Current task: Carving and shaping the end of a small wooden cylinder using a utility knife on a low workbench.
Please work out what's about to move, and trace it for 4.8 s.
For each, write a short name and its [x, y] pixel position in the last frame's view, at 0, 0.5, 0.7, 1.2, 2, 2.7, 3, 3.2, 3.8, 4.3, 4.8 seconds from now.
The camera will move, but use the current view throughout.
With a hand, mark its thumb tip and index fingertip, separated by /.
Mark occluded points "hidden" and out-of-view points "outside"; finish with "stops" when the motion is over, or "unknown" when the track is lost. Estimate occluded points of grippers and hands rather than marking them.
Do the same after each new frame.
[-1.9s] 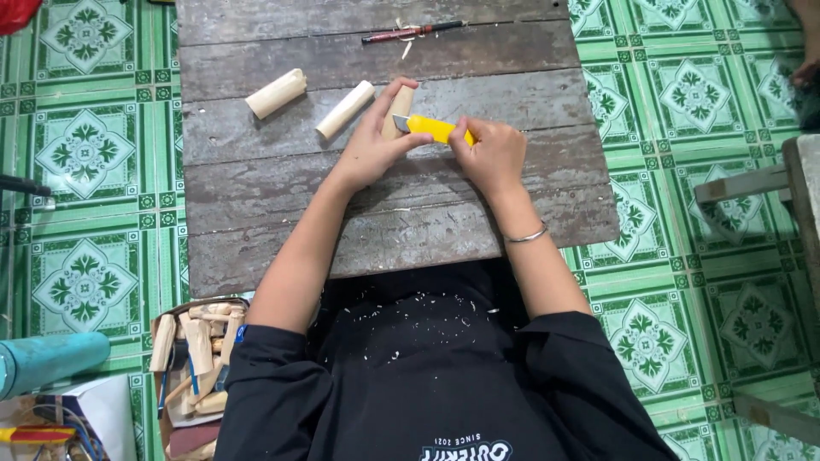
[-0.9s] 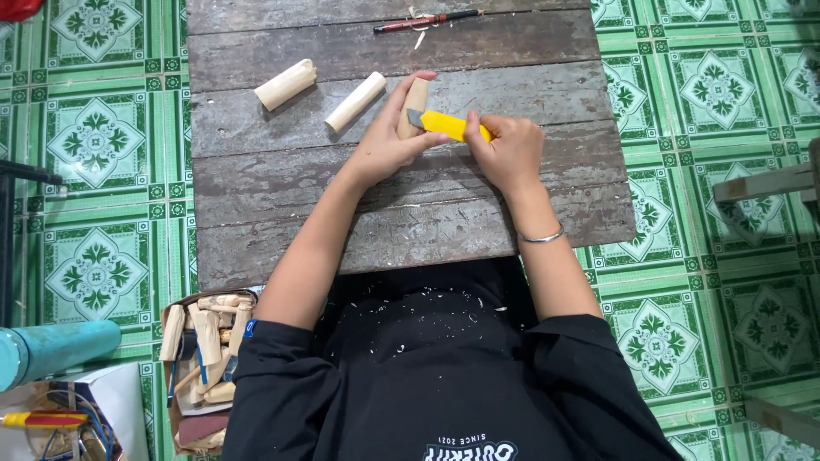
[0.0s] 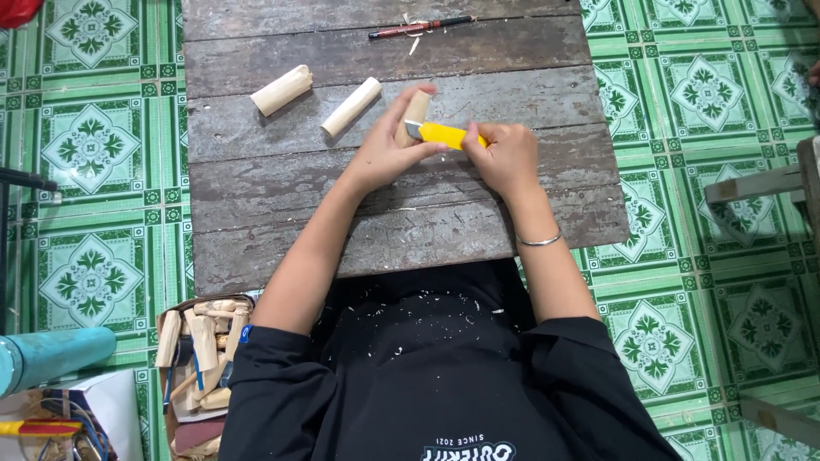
left hand: [438, 154]/[435, 90] [447, 150]/[432, 82] [445, 150]/[432, 91] [445, 147]/[430, 84] [446, 148]/[432, 88] [451, 139]/[434, 89] [450, 148]/[437, 96] stops

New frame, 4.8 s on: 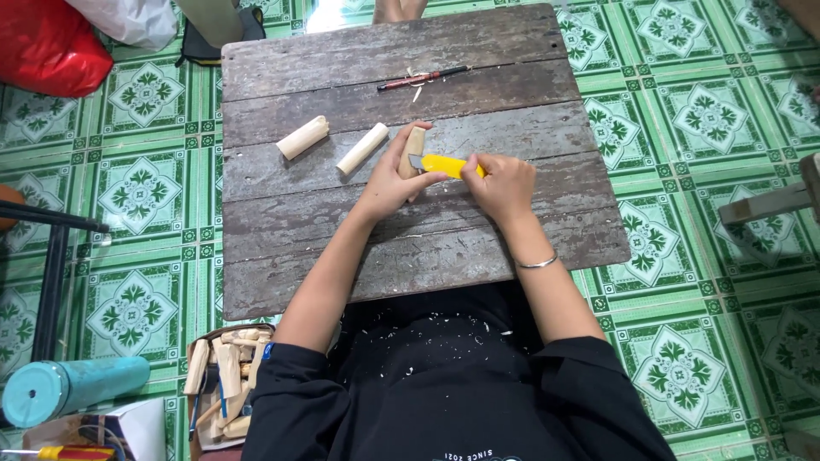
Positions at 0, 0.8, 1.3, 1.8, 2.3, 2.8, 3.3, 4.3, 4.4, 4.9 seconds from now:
yellow utility knife: [447, 165] [448, 163] [449, 165] [449, 161] [473, 124] [456, 168] [452, 170] [453, 158] [452, 159] [452, 164]
left hand: [447, 178]/[430, 120] [443, 175]/[431, 125] [448, 181]/[432, 135] [446, 176]/[431, 131] [444, 168]/[413, 110] [449, 178]/[428, 104] [449, 183]/[439, 133] [447, 171]/[439, 137] [450, 174]/[438, 132] [453, 179]/[441, 141]
right hand: [470, 160]/[480, 179] [470, 157]/[479, 181] [474, 158]/[482, 181] [475, 156]/[480, 177] [478, 135]/[479, 129] [461, 162]/[478, 176] stops

